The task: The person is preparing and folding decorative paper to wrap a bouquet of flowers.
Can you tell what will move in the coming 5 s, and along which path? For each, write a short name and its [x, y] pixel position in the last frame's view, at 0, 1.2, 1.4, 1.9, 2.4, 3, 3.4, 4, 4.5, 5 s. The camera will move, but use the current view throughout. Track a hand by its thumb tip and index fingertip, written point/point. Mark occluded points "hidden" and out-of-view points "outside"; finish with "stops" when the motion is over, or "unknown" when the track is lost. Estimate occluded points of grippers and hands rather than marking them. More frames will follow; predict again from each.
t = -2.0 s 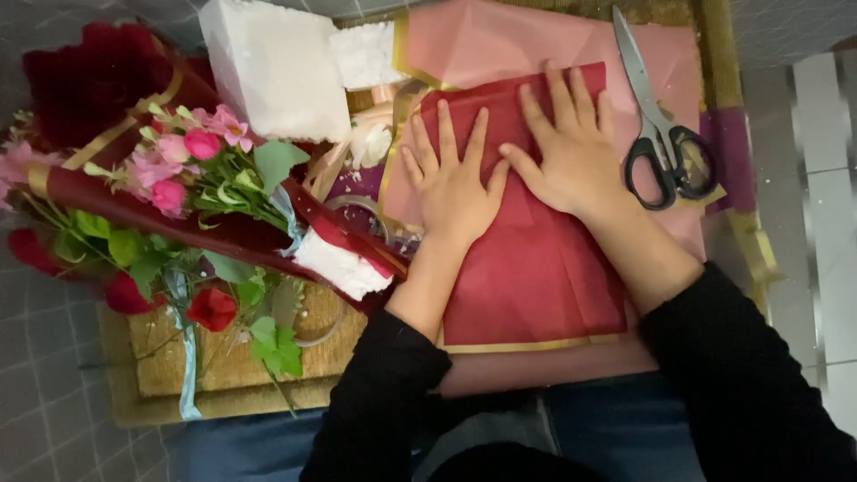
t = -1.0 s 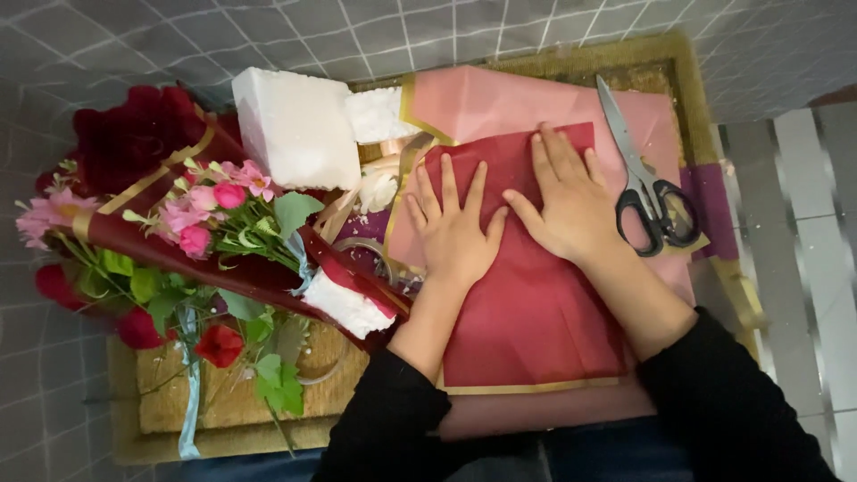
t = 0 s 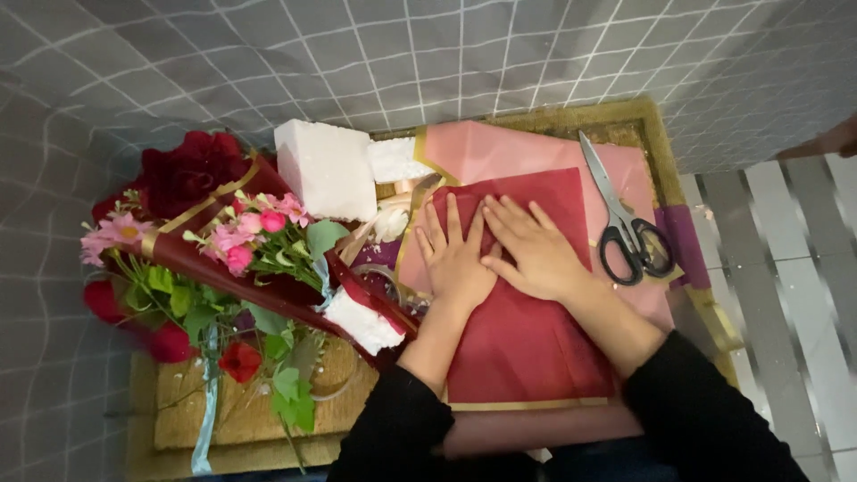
dark red wrapping paper sheet with gold border: [520, 292] [515, 282] [516, 284] [518, 277] [513, 271] [497, 273] [497, 282] [501, 304] [502, 314] [500, 324]
left hand: [500, 246]/[483, 206] [492, 244]/[471, 195] [497, 246]/[486, 200] [525, 287]/[487, 234] [521, 286]/[501, 243] [556, 424]/[562, 364] [536, 435]/[539, 381] [507, 389]/[502, 348] [494, 287]/[470, 244] [495, 288]/[469, 255]
right hand: [484, 263]/[486, 208] [491, 246]/[490, 202] [497, 240]/[491, 201] [509, 238]/[498, 205] [508, 251]/[496, 238] [528, 276]/[513, 248] [532, 269]/[518, 250] [541, 265]/[534, 255] [515, 294]/[516, 266] [507, 239]/[505, 205]

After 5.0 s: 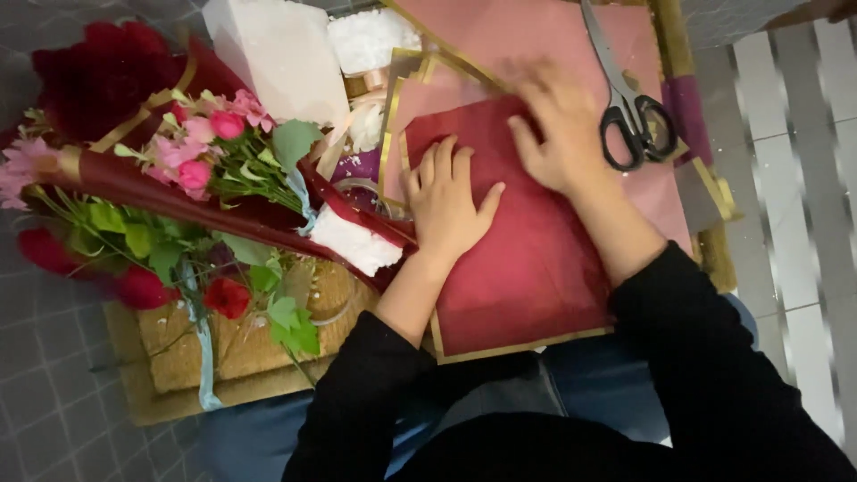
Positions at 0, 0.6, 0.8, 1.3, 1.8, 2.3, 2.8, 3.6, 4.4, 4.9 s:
dark red wrapping paper sheet with gold border: [506, 225] [508, 226] [509, 226] [510, 223] [514, 230] [537, 250] [546, 259] [541, 225] [551, 237] [530, 213]
left hand: [498, 186]/[467, 151] [497, 184]/[458, 132] [497, 185]/[461, 132] [496, 184]/[463, 132] [493, 165]/[439, 119] [481, 169]/[474, 180] [505, 194]/[487, 212] [481, 192]/[468, 163] [506, 221]/[509, 214] [452, 191]/[453, 229]
right hand: [514, 126]/[514, 81] [493, 168]/[483, 117] [509, 150]/[498, 104] [562, 95]/[553, 84] [578, 113]/[569, 112] [586, 88]/[579, 72] [575, 70]/[584, 75] [617, 49]/[615, 99] [588, 60]/[589, 101] [630, 66]/[600, 74]

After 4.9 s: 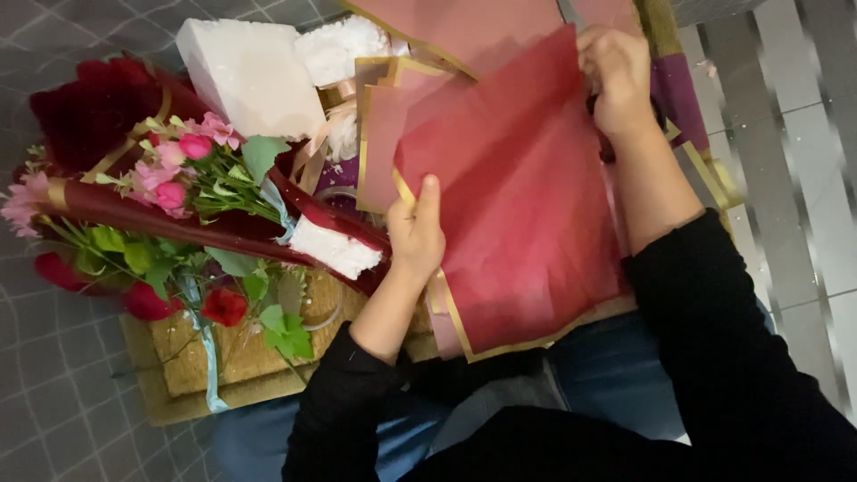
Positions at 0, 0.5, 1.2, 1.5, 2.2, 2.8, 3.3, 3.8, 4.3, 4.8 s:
dark red wrapping paper sheet with gold border: [512, 201] [510, 174] [518, 188] [526, 194] [494, 229] stops
left hand: [428, 184]/[433, 222] [444, 185]/[446, 185] [460, 208]/[454, 238] [444, 180]/[443, 182] [471, 186]/[444, 146] [482, 200]/[447, 139] stops
right hand: [601, 42]/[575, 54] [572, 39]/[566, 39] [558, 51]/[551, 48] [608, 20]/[591, 27] [501, 147]/[499, 143] [487, 145]/[465, 132] [486, 147]/[465, 137] [487, 145]/[481, 149] [491, 145]/[482, 151] [496, 145]/[472, 141]

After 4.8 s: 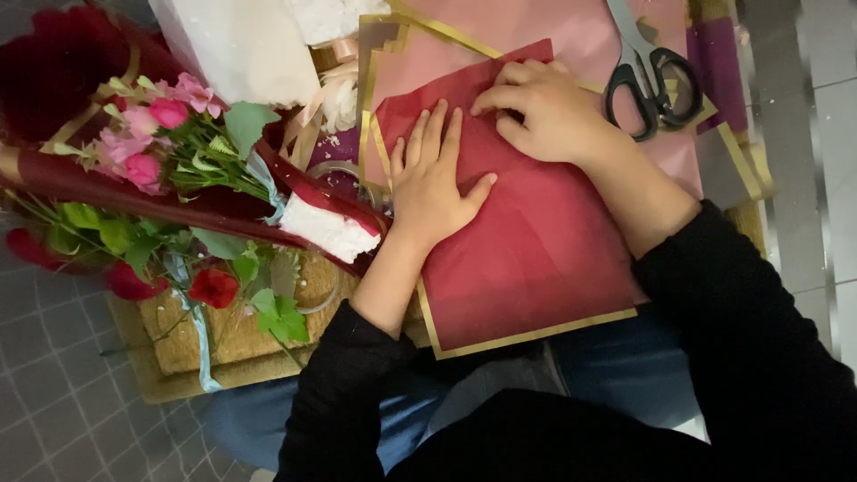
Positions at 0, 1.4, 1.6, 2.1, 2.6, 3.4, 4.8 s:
dark red wrapping paper sheet with gold border: [503, 204] [505, 208] [506, 205] [512, 183] [552, 192] [524, 228] [515, 243]
left hand: [493, 176]/[455, 111] [490, 173]/[454, 109] [487, 169]/[456, 112] [461, 132]/[403, 87] [417, 117]/[422, 93] [456, 139]/[462, 107] [472, 148]/[465, 149]
right hand: [507, 119]/[481, 114] [541, 40]/[525, 40] [556, 30]/[567, 32] [577, 35]/outside [604, 45]/[619, 19] [502, 113]/[489, 74] [476, 142]/[472, 137]

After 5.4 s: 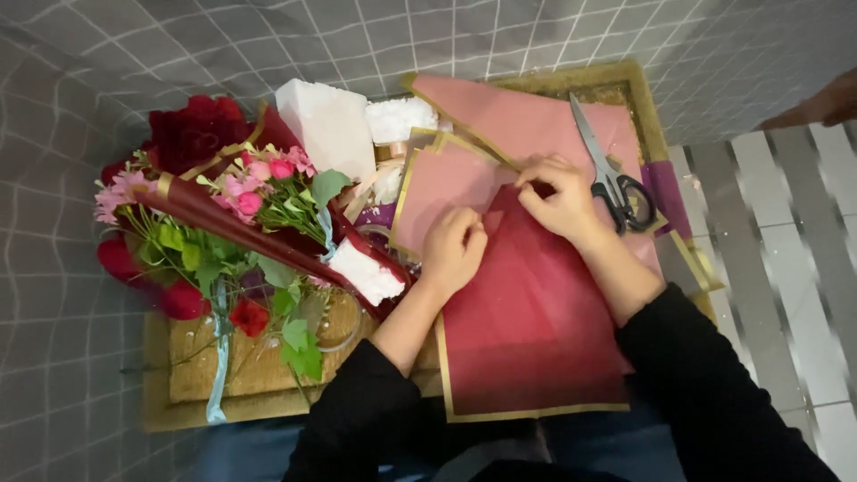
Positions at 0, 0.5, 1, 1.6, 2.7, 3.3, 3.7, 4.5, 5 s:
dark red wrapping paper sheet with gold border: [530, 303] [522, 307] [517, 303] [506, 291] [510, 300] stops
left hand: [481, 229]/[479, 229] [481, 219]/[485, 212] [484, 220]/[479, 203] [470, 172]/[474, 166] [463, 183]/[466, 179] [460, 183]/[462, 179] [460, 186]/[461, 179] [459, 182]/[465, 182] [469, 190]/[473, 184]
right hand: [523, 186]/[517, 185] [510, 201]/[492, 180] [486, 213]/[479, 193] [477, 173]/[477, 158] [473, 174]/[486, 174] [466, 182]/[464, 172] [466, 176]/[465, 173] [464, 184]/[462, 174] [467, 184]/[467, 175]

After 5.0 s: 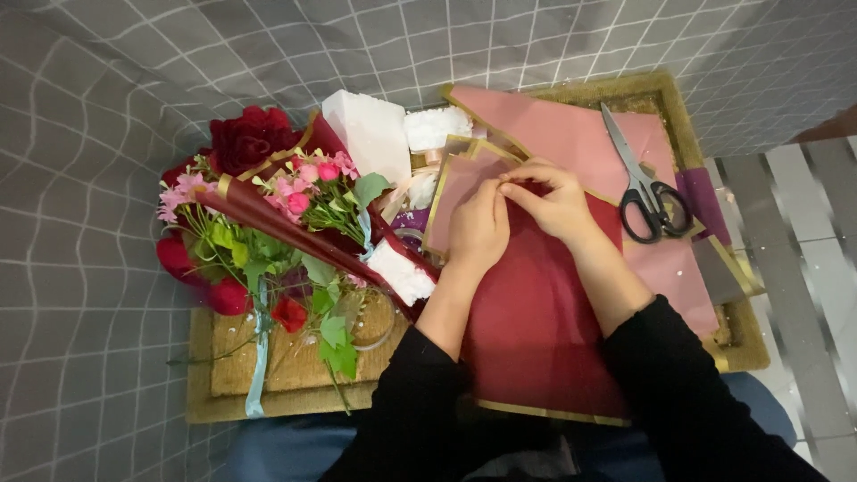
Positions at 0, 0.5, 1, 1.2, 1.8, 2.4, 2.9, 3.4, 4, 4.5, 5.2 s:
left hand: [503, 193]/[506, 189] [518, 200]/[519, 197] [509, 198]/[511, 191] [499, 193]/[501, 186] [509, 191]/[511, 188] [503, 191]/[502, 191] [501, 190]/[503, 189] [515, 203]/[514, 206] [503, 192]/[502, 190] [507, 196]/[506, 193] [492, 200]/[498, 194]
right hand: [500, 188]/[501, 180] [519, 171]/[516, 185] [515, 174]/[511, 185] [501, 182]/[499, 176] [511, 174]/[515, 184] [504, 179]/[504, 176] [504, 179]/[509, 181] [513, 168]/[522, 192] [501, 179]/[506, 182] [508, 175]/[512, 185] [497, 186]/[499, 185]

